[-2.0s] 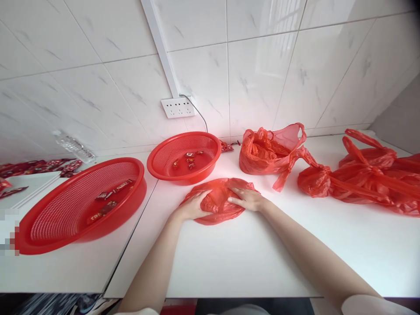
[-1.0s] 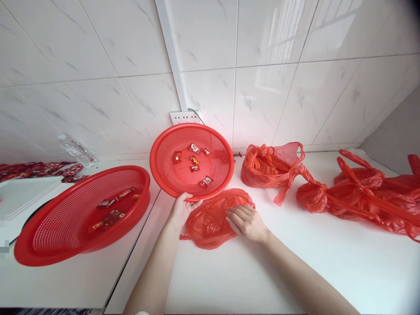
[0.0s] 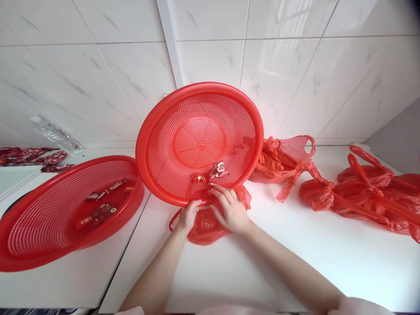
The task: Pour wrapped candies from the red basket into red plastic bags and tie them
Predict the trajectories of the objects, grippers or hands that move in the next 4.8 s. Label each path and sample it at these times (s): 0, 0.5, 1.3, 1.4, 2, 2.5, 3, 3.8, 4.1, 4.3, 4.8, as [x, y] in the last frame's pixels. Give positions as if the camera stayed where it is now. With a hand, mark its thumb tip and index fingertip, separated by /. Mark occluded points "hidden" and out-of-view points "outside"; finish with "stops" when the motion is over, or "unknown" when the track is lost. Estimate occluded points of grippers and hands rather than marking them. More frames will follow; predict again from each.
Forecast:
red plastic basket: [200, 144] [193, 141] [197, 143] [201, 143] [198, 145] [195, 144] [180, 139] [183, 139] [215, 147] [218, 151] [191, 142]
bunch of wrapped candies: [211, 175] [208, 173] [210, 174] [212, 173] [203, 185] [206, 188] [211, 203] [206, 207] stops
left hand: [202, 200]/[203, 196] [199, 199]/[202, 190] [199, 199]/[199, 197] [201, 200]/[201, 198] [196, 198]/[197, 197] [195, 197]/[197, 193] [191, 195]/[191, 194] [193, 196]/[196, 190] [202, 201]/[206, 196] [203, 202]/[208, 199] [192, 197]/[195, 191]
right hand: [214, 207]/[211, 191] [216, 207]/[211, 195] [223, 199]/[220, 185] [220, 196]/[220, 180] [215, 198]/[214, 191] [216, 197]/[213, 191] [223, 199]/[216, 194] [210, 209]/[208, 205] [210, 204]/[209, 186] [214, 199]/[215, 182] [214, 206]/[213, 190]

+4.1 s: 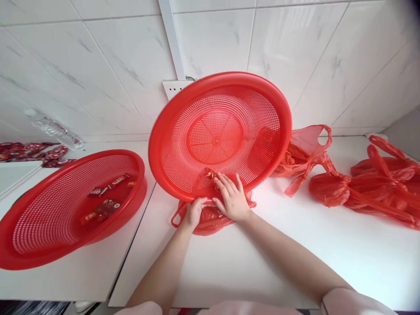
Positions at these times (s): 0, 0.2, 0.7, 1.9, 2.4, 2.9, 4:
red plastic basket: [219, 139] [222, 143] [193, 134] [204, 140] [191, 138] [182, 137] hidden
left hand: [207, 197]/[211, 191] [208, 197]/[212, 194] [196, 192]/[198, 186] [200, 193]/[204, 190] [194, 191]/[196, 188] [191, 189]/[191, 184] unknown
right hand: [215, 199]/[213, 180] [219, 194]/[219, 176] [219, 202]/[218, 186] [229, 183]/[223, 178] [233, 179]/[223, 183] [220, 193]/[221, 187] [210, 234]/[216, 211]

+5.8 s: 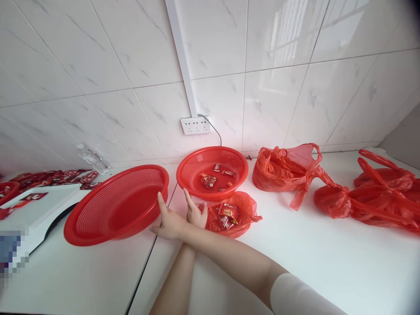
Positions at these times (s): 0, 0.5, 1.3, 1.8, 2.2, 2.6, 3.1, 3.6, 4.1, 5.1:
red plastic bag: [229, 215] [215, 223] [244, 210] [243, 237] [241, 226] [237, 214] [244, 202] [241, 213] [241, 195] [248, 202]
right hand: [146, 235]/[159, 194] [230, 214]/[229, 194] [296, 166]/[302, 158] [257, 206]/[241, 205] [252, 196]/[238, 189] [269, 181]/[268, 174] [250, 183]/[246, 185] [246, 175]/[244, 177] [267, 162]/[276, 184] [263, 178]/[263, 179]

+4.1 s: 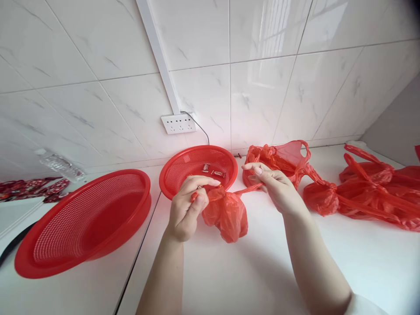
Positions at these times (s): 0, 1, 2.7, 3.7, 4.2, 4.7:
red plastic bag: [226, 213] [236, 214] hidden outside stops
red bag stuffed with bags: [274, 164] [274, 164] [274, 164] [272, 166] [272, 167] [272, 173]
left hand: [201, 194]/[214, 198] [210, 201]/[205, 214] [210, 198]/[207, 207] stops
right hand: [256, 168]/[266, 192] [253, 184]/[253, 184] unknown

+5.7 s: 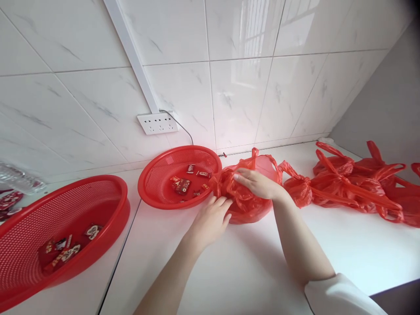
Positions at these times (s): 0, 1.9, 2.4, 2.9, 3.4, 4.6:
red plastic bag: [233, 186] [192, 183] [207, 203] [221, 201] [237, 213] [223, 215]
red bag stuffed with bags: [251, 192] [248, 169] [242, 158] stops
left hand: [231, 213]/[237, 202] [179, 178]/[188, 171] unknown
right hand: [236, 173]/[241, 186] [238, 188]/[233, 176] [220, 195]/[220, 188] [237, 178]/[246, 188] [244, 188]/[248, 197] [275, 167]/[269, 169]

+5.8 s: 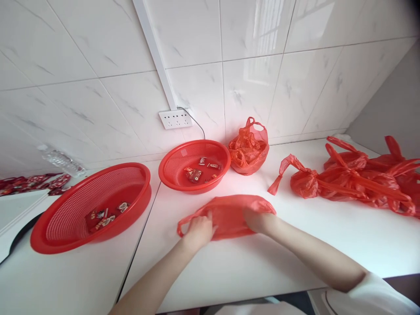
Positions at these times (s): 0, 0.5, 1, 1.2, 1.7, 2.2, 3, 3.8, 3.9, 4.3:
red plastic basket: [195, 166] [195, 166] [195, 166] [195, 166] [195, 166] [193, 167] [207, 153] [187, 152] [184, 152] [193, 151]
red plastic bag: [228, 216] [224, 216] [223, 218] [219, 220] [221, 219] [216, 215] [218, 218] stops
bunch of wrapped candies: [199, 171] [199, 171] [199, 171] [199, 171] [199, 171] [200, 171] [215, 182] [206, 177] [205, 177] [211, 177]
left hand: [212, 227]/[210, 218] [213, 214]/[208, 219] [200, 227]/[208, 211] [193, 236]/[214, 212] [199, 233]/[217, 216] [192, 184]/[203, 189] [203, 201]/[204, 199] [197, 197]/[200, 193] [195, 197]/[198, 193] [200, 199]/[202, 192]

